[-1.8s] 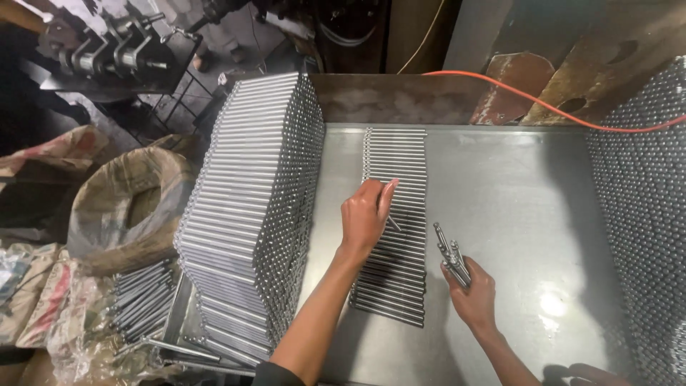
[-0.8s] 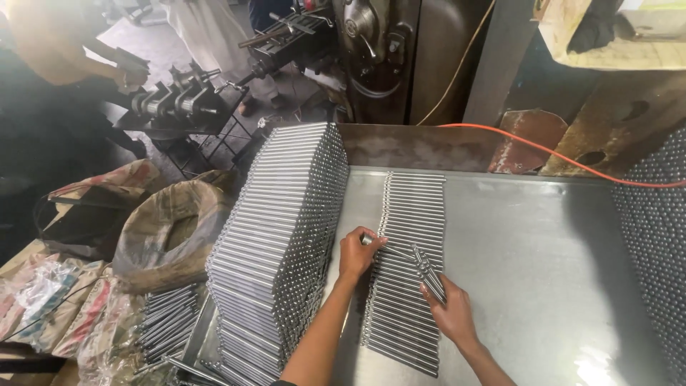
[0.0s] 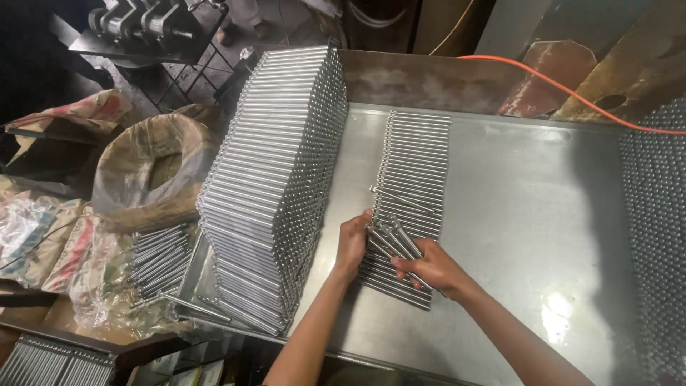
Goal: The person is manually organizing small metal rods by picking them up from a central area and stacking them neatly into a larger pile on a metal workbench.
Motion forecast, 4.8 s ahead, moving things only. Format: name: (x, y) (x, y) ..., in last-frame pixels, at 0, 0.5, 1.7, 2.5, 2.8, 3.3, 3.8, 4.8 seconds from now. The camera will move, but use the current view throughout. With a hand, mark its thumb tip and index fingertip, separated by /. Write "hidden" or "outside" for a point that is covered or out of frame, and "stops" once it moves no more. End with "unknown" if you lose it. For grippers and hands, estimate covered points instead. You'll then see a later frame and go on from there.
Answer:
left hand: (370, 207)/(375, 231) (369, 213)/(377, 237) (370, 225)/(378, 245) (363, 214)/(369, 239) (369, 220)/(380, 243) (371, 221)/(381, 243) stops

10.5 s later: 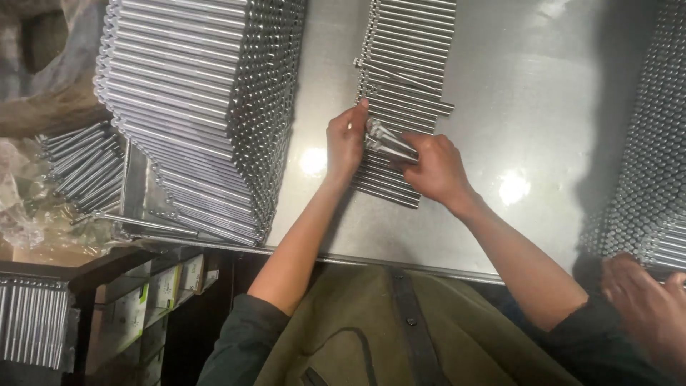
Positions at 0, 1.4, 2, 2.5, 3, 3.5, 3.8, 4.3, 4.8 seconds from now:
first bunch of steel rods: (392, 145) (389, 113) (388, 111) (394, 126) (378, 125) (398, 108) (402, 81) hidden hidden
small cylindrical metal gauge: hidden hidden hidden hidden hidden hidden (346, 117) (358, 109) (363, 113)
left hand: (365, 99)/(372, 128) (328, 78)/(350, 96) (331, 78)/(355, 92) (352, 81)/(366, 109) (344, 81)/(364, 105) (328, 84)/(349, 108) (336, 91)/(355, 113) (354, 93)/(356, 97) (348, 92)/(373, 102)
right hand: (393, 162)/(392, 151) (430, 122)/(397, 102) (414, 125)/(391, 103) (385, 133)/(383, 139) (388, 132)/(380, 122) (404, 135)/(392, 110) (392, 108)/(385, 81) (644, 57)/(675, 20) outside

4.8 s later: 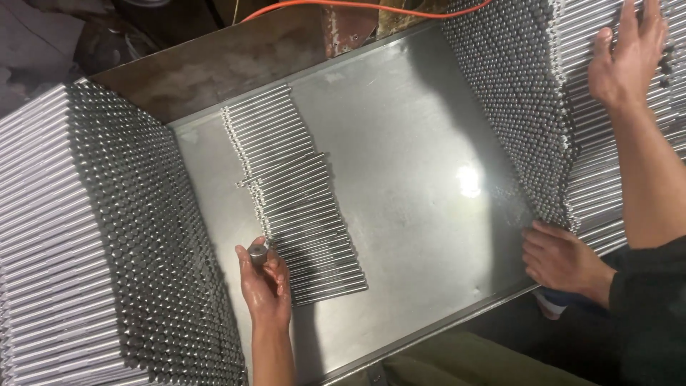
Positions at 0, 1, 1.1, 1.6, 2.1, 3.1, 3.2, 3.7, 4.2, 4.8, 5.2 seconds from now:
second bunch of steel rods: hidden (425, 135) (388, 175) (303, 264) (285, 266) (277, 258) (280, 255) (275, 262) (282, 261) (289, 234) hidden
small cylindrical metal gauge: (258, 254) (262, 289) (259, 287) (258, 267) hidden hidden hidden hidden hidden hidden (241, 290)
left hand: (237, 247)/(263, 240) (237, 273)/(265, 277) (231, 274)/(264, 275) (241, 244)/(268, 252) (248, 233)/(263, 255) (230, 232)/(249, 248) (237, 234)/(253, 254) (232, 236)/(254, 251) (245, 239)/(260, 258) (224, 253)/(238, 269) (227, 267)/(243, 277)
right hand: (606, 26)/outside (417, 119)/(417, 124) (380, 155)/(381, 157) (312, 274)/(320, 283) (317, 268)/(311, 265) (290, 266)/(280, 260) (293, 270)/(284, 267) (276, 284)/(269, 264) (289, 267)/(290, 266) (296, 235)/(278, 222) (281, 187)/(261, 169)

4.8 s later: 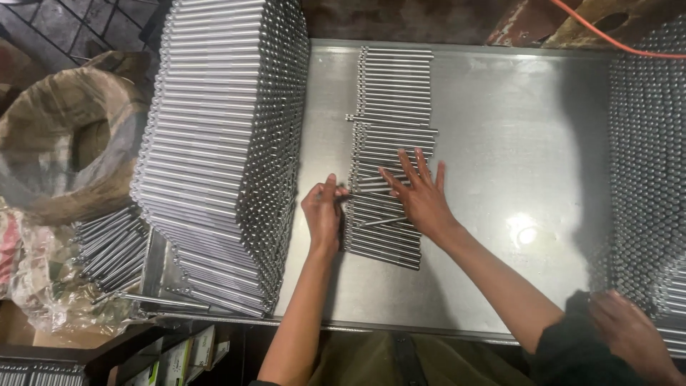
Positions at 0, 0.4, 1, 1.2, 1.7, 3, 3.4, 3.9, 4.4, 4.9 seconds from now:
third bunch of steel rods: hidden hidden hidden hidden outside (382, 202) (387, 191) (386, 196) (392, 180) (389, 198)
small cylindrical metal gauge: hidden (334, 214) (326, 223) (328, 223) (320, 230) hidden hidden hidden hidden hidden
left hand: (334, 174)/(340, 194) (331, 188)/(341, 204) (322, 197)/(330, 213) (326, 198)/(331, 212) (318, 212)/(321, 221) (348, 159)/(361, 186) (345, 146)/(356, 165) (349, 150)/(361, 179) (329, 138)/(349, 158) (355, 153)/(368, 180)
right hand: (392, 193)/(381, 173) (393, 144)/(387, 119) outside outside outside (385, 217)/(390, 215) (409, 205)/(397, 192) (395, 211)/(391, 209) (420, 185)/(401, 169) (394, 214)/(394, 207)

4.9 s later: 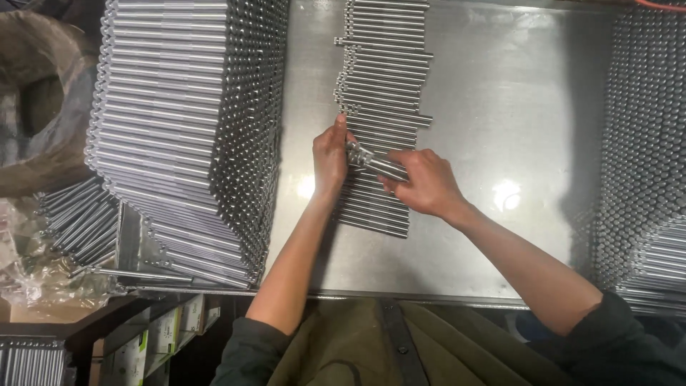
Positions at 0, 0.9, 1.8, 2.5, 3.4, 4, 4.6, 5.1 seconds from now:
third bunch of steel rods: (381, 164) (372, 155) (389, 148) (387, 128) (372, 165) (370, 152) (362, 173) (364, 179)
left hand: (344, 115)/(358, 145) (330, 115)/(346, 144) (338, 111)/(348, 135) (296, 106)/(318, 126) (337, 121)/(350, 149) (319, 120)/(336, 142) (336, 137)/(348, 164) (307, 156)/(328, 176)
right hand: (385, 181)/(386, 174) (374, 168)/(375, 175) (386, 160)/(386, 151) (407, 159)/(395, 138) (367, 180)/(373, 185) (394, 165)/(375, 150) (361, 187)/(359, 185) (380, 192)/(366, 185)

